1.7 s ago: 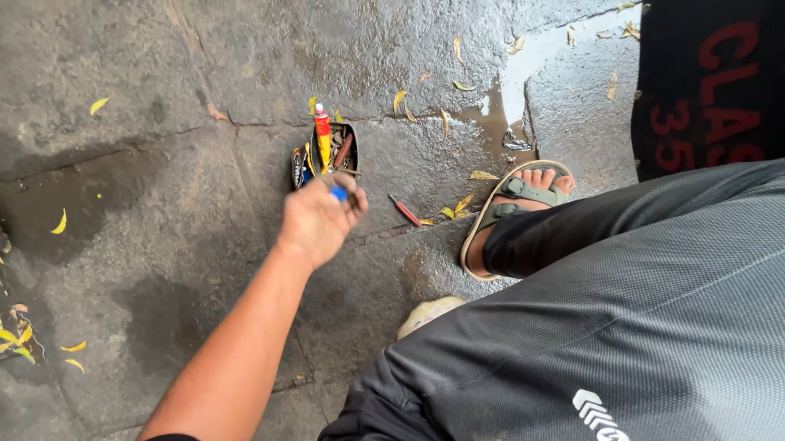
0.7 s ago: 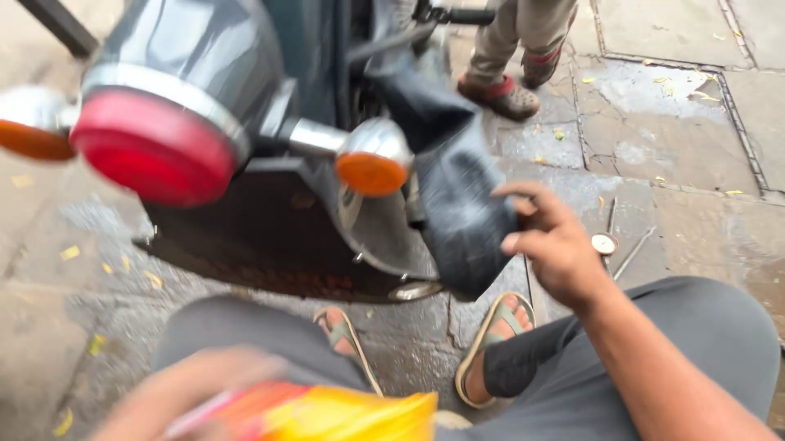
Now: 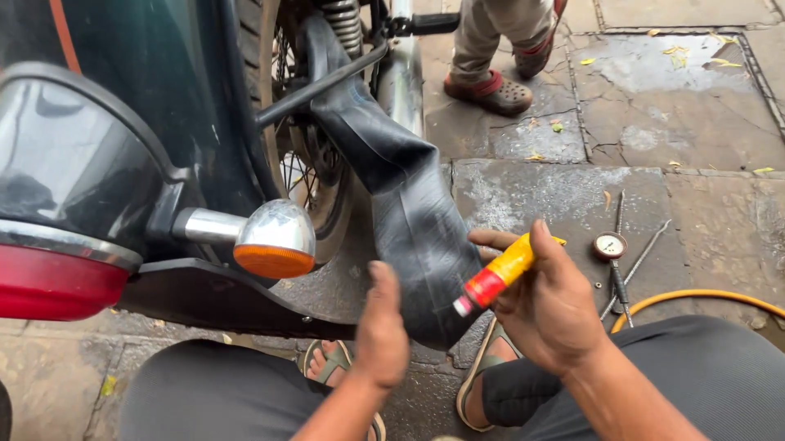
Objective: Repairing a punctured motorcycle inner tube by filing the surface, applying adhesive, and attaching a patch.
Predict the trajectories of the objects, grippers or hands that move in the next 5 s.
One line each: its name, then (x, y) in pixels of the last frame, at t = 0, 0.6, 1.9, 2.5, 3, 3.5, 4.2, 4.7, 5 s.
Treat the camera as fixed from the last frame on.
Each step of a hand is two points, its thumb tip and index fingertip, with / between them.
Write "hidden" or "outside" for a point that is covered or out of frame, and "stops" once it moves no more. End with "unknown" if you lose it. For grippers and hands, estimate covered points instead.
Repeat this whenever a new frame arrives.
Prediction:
yellow and red adhesive tube: (508, 267) (531, 153) (494, 230) (485, 218) (478, 211) (486, 181) (447, 157) stops
small pink and white cap: (462, 306) hidden (430, 244) (426, 232) (419, 232) stops
black rubber inner tube: (411, 220) (409, 194) (407, 150) (413, 153) (405, 152) (402, 160) stops
left hand: (368, 271)/(404, 269) (364, 243)/(433, 228) (420, 238)/(429, 248) (416, 223)/(433, 251) (420, 226)/(422, 230) (402, 217)/(422, 250) (399, 214)/(420, 243) stops
right hand: (546, 220)/(479, 235) (573, 131)/(520, 144) (496, 244)/(501, 218) (500, 227)/(494, 194) (499, 222)/(487, 192) (501, 186)/(494, 156) (462, 125)/(451, 129) stops

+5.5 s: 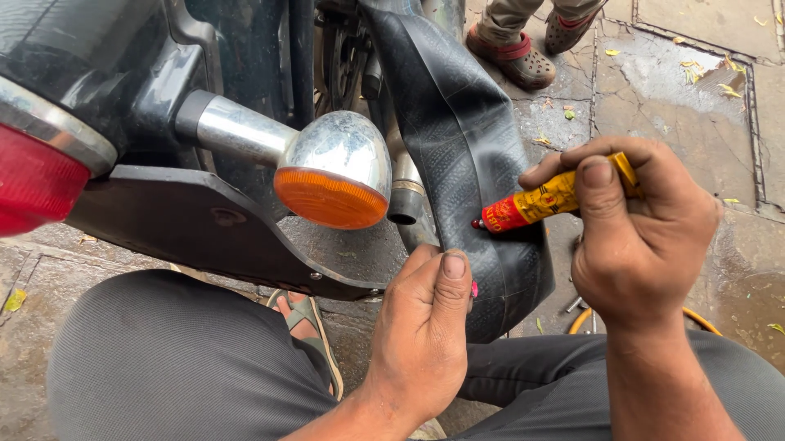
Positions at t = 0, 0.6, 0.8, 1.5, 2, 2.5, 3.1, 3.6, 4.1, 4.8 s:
yellow and red adhesive tube: (556, 196) (594, 236) (578, 250) (588, 267) (580, 274) (588, 278) (546, 318) outside outside hidden
small pink and white cap: (475, 290) (481, 278) (485, 277) (497, 272) (499, 275) (501, 278) (458, 305) outside outside hidden
black rubber inner tube: (466, 157) (471, 150) (472, 146) (471, 146) (468, 140) (484, 143) (446, 169) hidden hidden (490, 212)
left hand: (457, 257)/(467, 305) (483, 276)/(472, 293) (484, 276)/(471, 293) (500, 288)/(489, 250) (498, 280)/(491, 260) (519, 290)/(510, 279) (491, 316)/(479, 293) outside outside (439, 229)/(475, 261)
right hand: (591, 154)/(571, 153) (677, 194)/(637, 203) (652, 218)/(615, 215) (656, 252)/(626, 238) (645, 260)/(618, 243) (653, 265)/(623, 252) (599, 194)/(497, 190) (292, 207)/(247, 255) (376, 204)/(329, 248) (592, 263)/(507, 259)

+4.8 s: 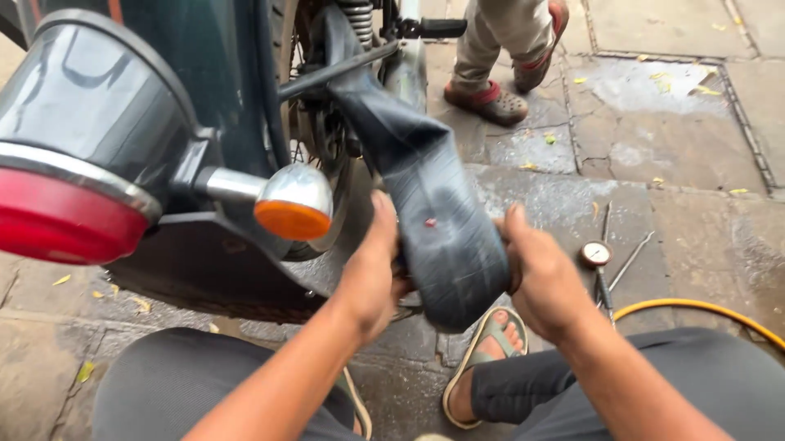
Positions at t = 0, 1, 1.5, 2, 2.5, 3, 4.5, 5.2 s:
black rubber inner tube: (429, 190) (432, 142) (441, 136) (446, 138) stops
left hand: (383, 208)/(434, 234) (399, 163)/(469, 167) (404, 161)/(472, 160) (409, 165)/(472, 163) (418, 166)/(478, 168) (414, 167)/(474, 164) (419, 166)/(477, 163) (411, 164)/(472, 161)
right hand: (521, 211)/(461, 227) (441, 243)/(458, 197) (444, 245)/(464, 197) (452, 250)/(465, 200) (463, 250)/(476, 205) (454, 254)/(464, 204) (470, 238)/(477, 195) (467, 249)/(477, 203)

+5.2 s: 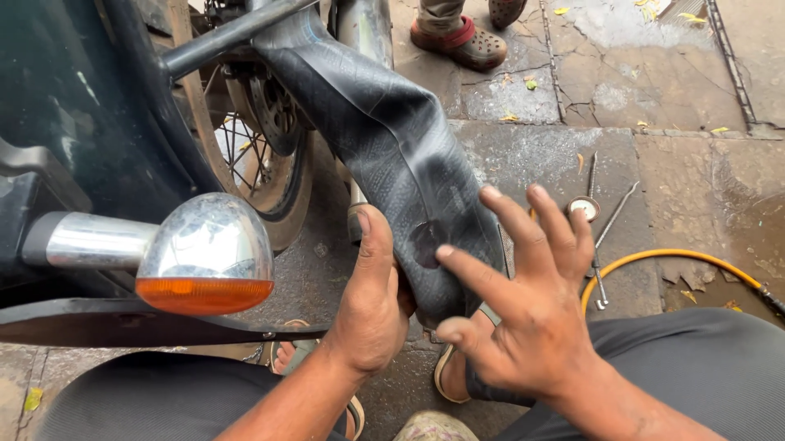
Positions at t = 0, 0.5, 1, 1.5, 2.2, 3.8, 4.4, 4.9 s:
black rubber inner tube: (407, 165) (409, 167) (414, 172) (394, 201) (393, 188) hidden (340, 148) (339, 147)
round rubber repair patch: hidden hidden hidden hidden (487, 216) (413, 307) (390, 278) (392, 273)
blue patch backing film: hidden hidden hidden hidden (487, 214) (413, 307) (389, 278) (392, 275)
left hand: (355, 211)/(439, 190) (356, 210)/(442, 186) (363, 215)/(434, 185) (317, 205)/(436, 205) (298, 238)/(430, 240) unknown
right hand: (436, 320)/(447, 246) (434, 328)/(435, 252) (488, 195)/(488, 170) (432, 254)/(441, 191) (487, 223)/(493, 185) (510, 281)/(497, 274) (410, 277)/(418, 258) (412, 271)/(417, 243)

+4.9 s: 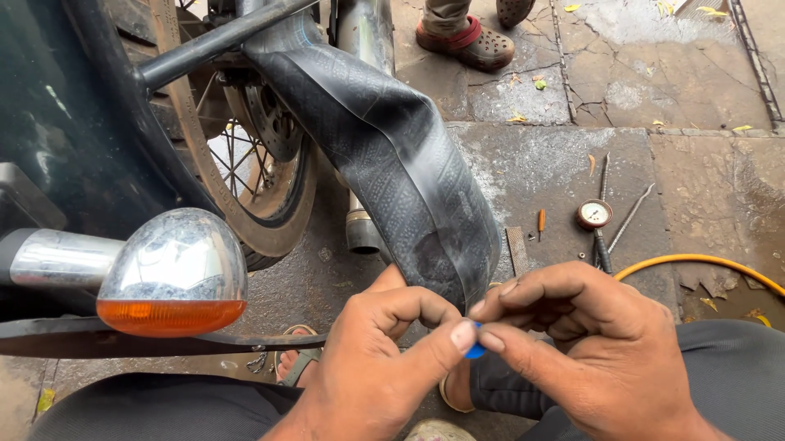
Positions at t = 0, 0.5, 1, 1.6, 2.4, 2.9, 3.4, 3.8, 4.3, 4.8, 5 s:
black rubber inner tube: (405, 172) (423, 159) (412, 164) (415, 161) (414, 159) (417, 154) (416, 153) (404, 157) (408, 157) (395, 167) (400, 158)
round rubber repair patch: (473, 343) (483, 312) (484, 315) (483, 297) (486, 301) (480, 306) (490, 309) (538, 259) (553, 225) (478, 237) (467, 233)
blue patch backing film: (473, 345) (483, 312) (483, 315) (480, 296) (483, 300) (477, 305) (484, 298) (458, 314) (398, 323) hidden hidden
left hand: (460, 327)/(467, 335) (464, 305)/(482, 312) (468, 308)/(477, 308) (475, 321)/(484, 316) (470, 321)/(476, 317) (471, 319)/(465, 321) (470, 315)/(468, 313) (448, 318)/(446, 327) (440, 315)/(420, 343) (420, 332)/(413, 361) (413, 331)/(421, 360)
right hand: (499, 340)/(505, 303) (514, 318)/(539, 297) (504, 336)/(487, 309) (503, 327)/(490, 299) (500, 324)/(491, 297) (500, 331)/(492, 316) (508, 316)/(499, 315) (552, 271)/(542, 272) (577, 224)/(573, 219) (494, 226)/(499, 221) (491, 224)/(490, 219)

